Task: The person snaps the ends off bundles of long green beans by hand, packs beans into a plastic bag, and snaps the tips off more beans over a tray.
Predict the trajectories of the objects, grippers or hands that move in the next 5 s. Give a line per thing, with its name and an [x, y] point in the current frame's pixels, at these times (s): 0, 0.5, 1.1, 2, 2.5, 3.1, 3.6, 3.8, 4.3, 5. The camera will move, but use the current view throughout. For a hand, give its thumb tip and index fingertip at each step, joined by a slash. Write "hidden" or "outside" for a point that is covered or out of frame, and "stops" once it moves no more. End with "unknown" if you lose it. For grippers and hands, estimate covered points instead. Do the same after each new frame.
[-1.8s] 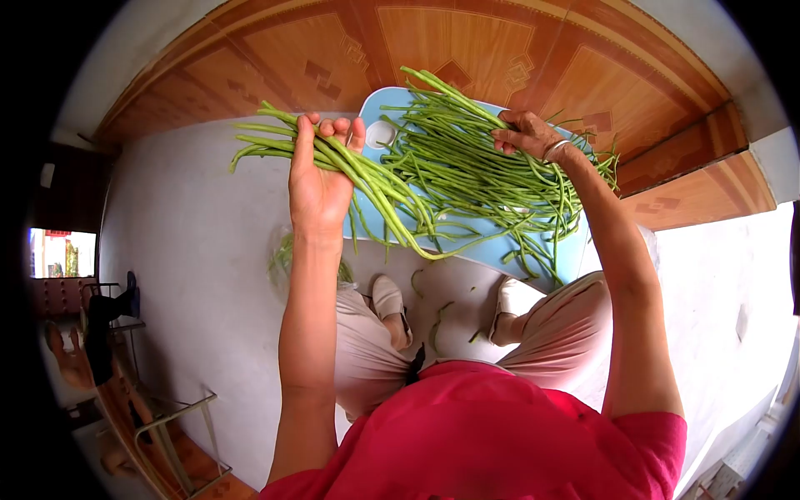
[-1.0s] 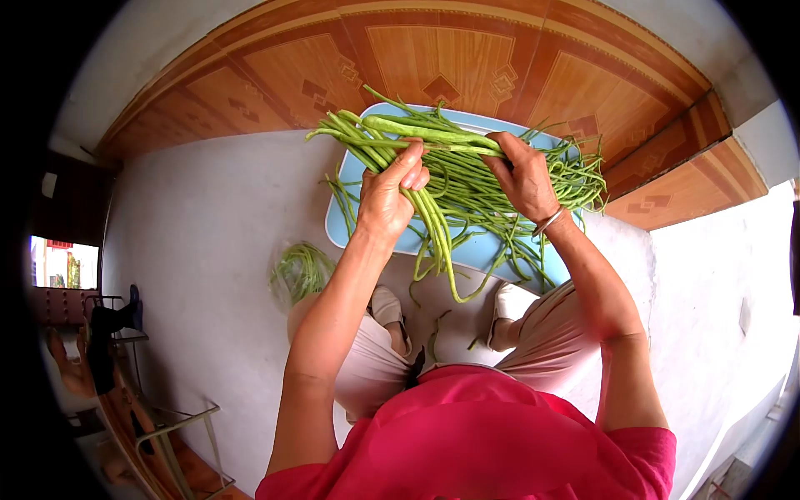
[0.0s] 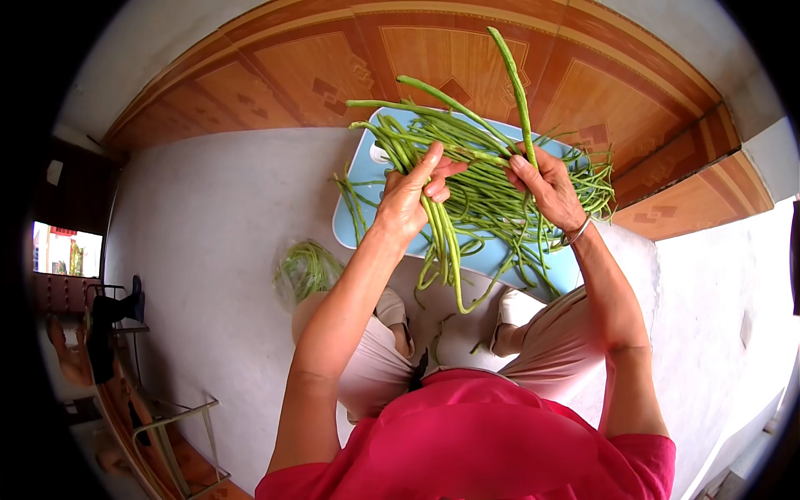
bundle of long green beans: [422, 190] [406, 170] [418, 176] [464, 201] [462, 202] [451, 188] [441, 187] [456, 194] [457, 201] [469, 193]
small bunch of long green beans: [506, 147] [481, 159] [459, 162] hidden hidden hidden hidden hidden hidden hidden
left hand: [439, 146]/[447, 159] [415, 138]/[422, 131] [440, 154]/[445, 129] [480, 207]/[491, 200] [477, 219]/[484, 198] [478, 179]/[481, 179] [473, 187]/[471, 185] [485, 204]/[483, 193] [486, 215]/[481, 205] [503, 201]/[498, 194]
right hand: [513, 158]/[509, 167] [494, 171]/[493, 187] [468, 193]/[484, 192] [517, 171]/[500, 152] [502, 190]/[493, 174] [517, 174]/[520, 169] [511, 221]/[512, 219] [520, 164]/[520, 165] [526, 186]/[518, 175] [516, 152]/[520, 152]

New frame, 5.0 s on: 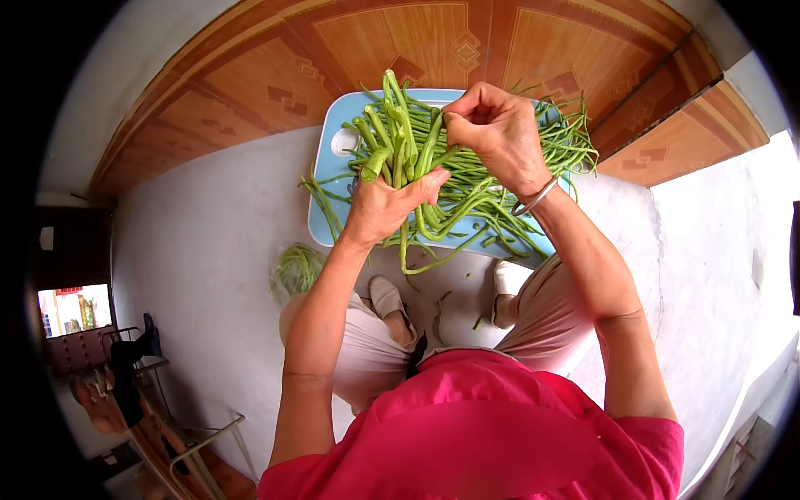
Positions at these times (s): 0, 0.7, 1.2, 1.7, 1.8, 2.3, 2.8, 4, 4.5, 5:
bundle of long green beans: [405, 175] [393, 172] [391, 172] [389, 180] [394, 180] [398, 163] [384, 154] [236, 289] [278, 234] [292, 229]
single long green bean: hidden hidden hidden hidden hidden hidden hidden [545, 153] [350, 193] [330, 227]
left hand: [443, 176]/[438, 169] [422, 171]/[423, 162] [413, 164]/[421, 160] [433, 193]/[419, 184] [437, 195]/[421, 189] [436, 167]/[424, 166] [422, 146]/[420, 148] [124, 268]/[152, 283] [248, 194]/[277, 173] [313, 206]/[321, 204]
right hand: [448, 119]/[454, 118] [458, 121]/[457, 113] [456, 129]/[448, 119] [462, 156]/[453, 155] [469, 167]/[461, 165] [451, 139]/[457, 139] [452, 104]/[448, 103] [548, 54]/[518, 56] [335, 186]/[345, 197] [352, 183]/[366, 178]

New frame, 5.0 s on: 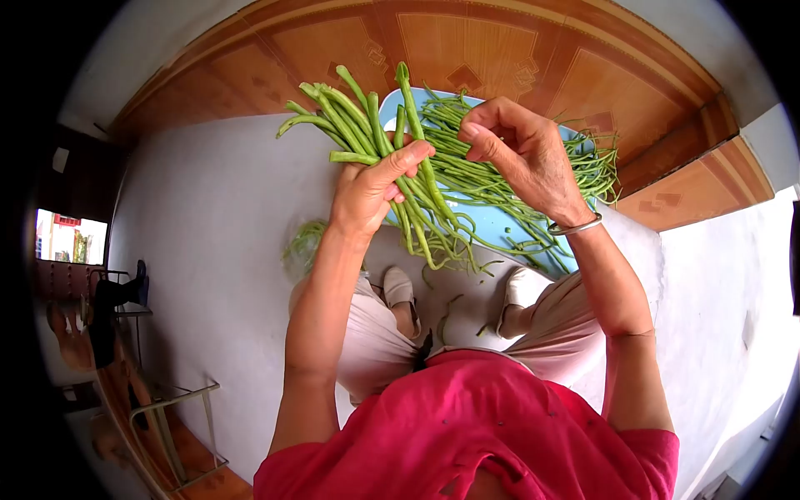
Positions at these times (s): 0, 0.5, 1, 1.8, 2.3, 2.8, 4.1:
bundle of long green beans: [388, 162] [417, 176] [415, 176] [281, 192] [282, 183] [312, 166] [345, 178]
single long green bean: [428, 169] [464, 177] [464, 178] [403, 175] [383, 164] [376, 160] [376, 160]
left hand: [419, 146]/[419, 150] [462, 198]/[446, 172] [464, 195]/[448, 166] [248, 142]/[261, 166] [233, 139]/[245, 152] [262, 120]/[270, 124] [307, 117]/[316, 122]
right hand: [465, 134]/[468, 138] [495, 143]/[496, 143] [508, 150]/[515, 144] [360, 79]/[371, 68] [365, 113]/[370, 97] [341, 217]/[345, 206] [489, 149]/[490, 141]

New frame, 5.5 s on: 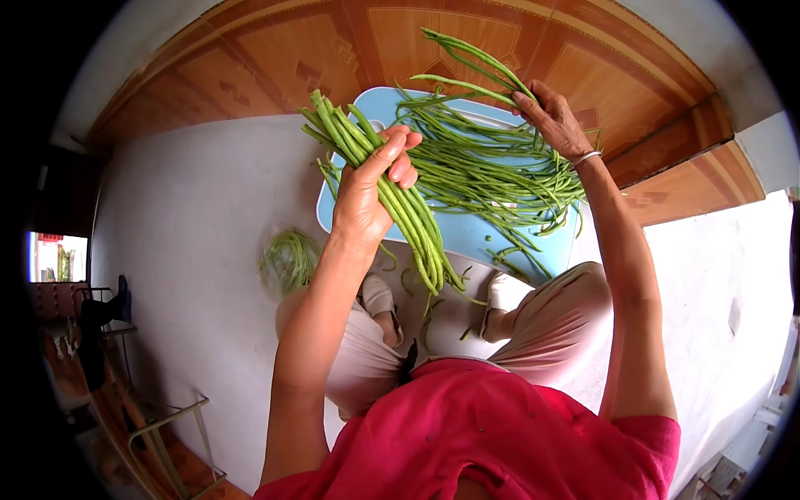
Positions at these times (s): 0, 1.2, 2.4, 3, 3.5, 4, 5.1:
bundle of long green beans: [385, 181] [433, 164] [416, 154] [434, 169] [465, 175] [470, 176] [428, 160]
few long green beans: [506, 85] [484, 166] [455, 133] [470, 153] hidden hidden hidden
left hand: [395, 139]/[402, 131] [458, 135]/[456, 115] [444, 141]/[458, 138] [467, 158]/[470, 144] [500, 195]/[498, 186] [500, 197]/[496, 187] [449, 130]/[454, 123]
right hand: [516, 96]/[517, 107] [488, 168]/[490, 197] [468, 155]/[462, 153] [484, 189]/[476, 165] [535, 123]/[525, 97] [549, 141]/[552, 134] [580, 177]/[581, 162]

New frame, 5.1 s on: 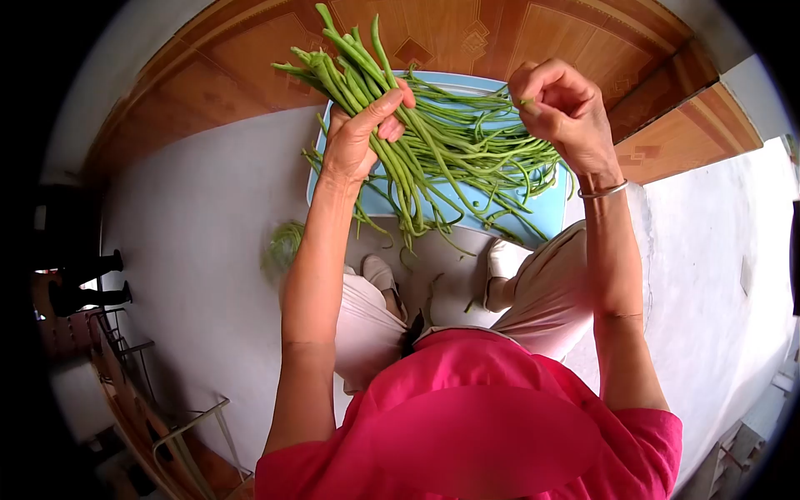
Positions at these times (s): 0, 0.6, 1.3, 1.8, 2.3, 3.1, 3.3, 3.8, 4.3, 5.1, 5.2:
bundle of long green beans: [381, 125] [384, 80] [332, 15] outside outside outside outside [251, 55] [221, 68] [223, 77] [226, 75]
left hand: [396, 95]/[401, 88] outside unknown
right hand: [529, 115]/[525, 100] [508, 111]/[517, 114] [497, 170]/[497, 138] [506, 175]/[505, 160] [471, 145]/[453, 139] [425, 179]/[424, 180] [437, 166]/[432, 164] [528, 182]/[531, 185] [463, 244]/[457, 239] [446, 193]/[427, 175] [446, 203]/[433, 177]

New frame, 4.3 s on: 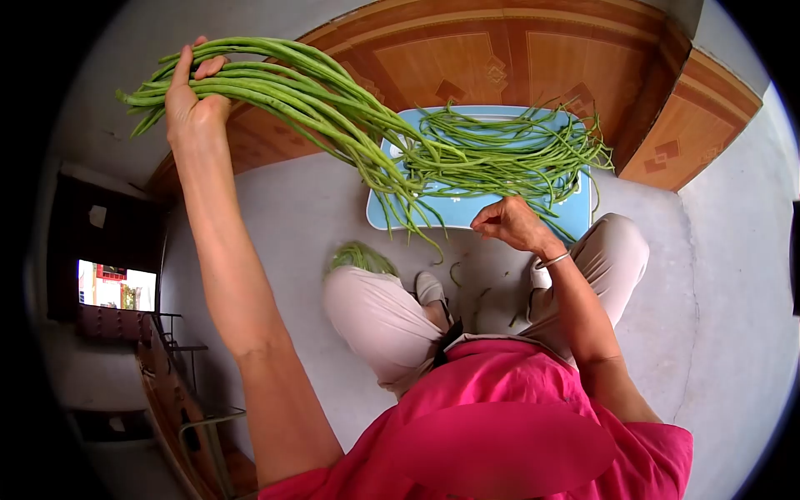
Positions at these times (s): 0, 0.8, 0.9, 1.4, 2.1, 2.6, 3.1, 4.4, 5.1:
bundle of long green beans: [298, 94] [301, 96] [303, 95] [292, 99] [301, 102] [318, 83] [342, 107] [352, 136] [371, 126]
left hand: [187, 48]/[197, 44] [197, 36]/[210, 33] [197, 38]/[211, 35] [195, 42]/[207, 38] [227, 38]/[227, 41] [273, 23]/[282, 24] [299, 44]/[303, 47] [325, 76]/[327, 81] [338, 61]/[338, 68]
right hand: [482, 230]/[477, 226] [436, 159]/[426, 152] [437, 166]/[430, 153] [433, 167]/[434, 154] [419, 165]/[419, 168] [335, 157]/[353, 35] [374, 107]/[371, 73] [388, 134]/[387, 147] [375, 166]/[386, 93]

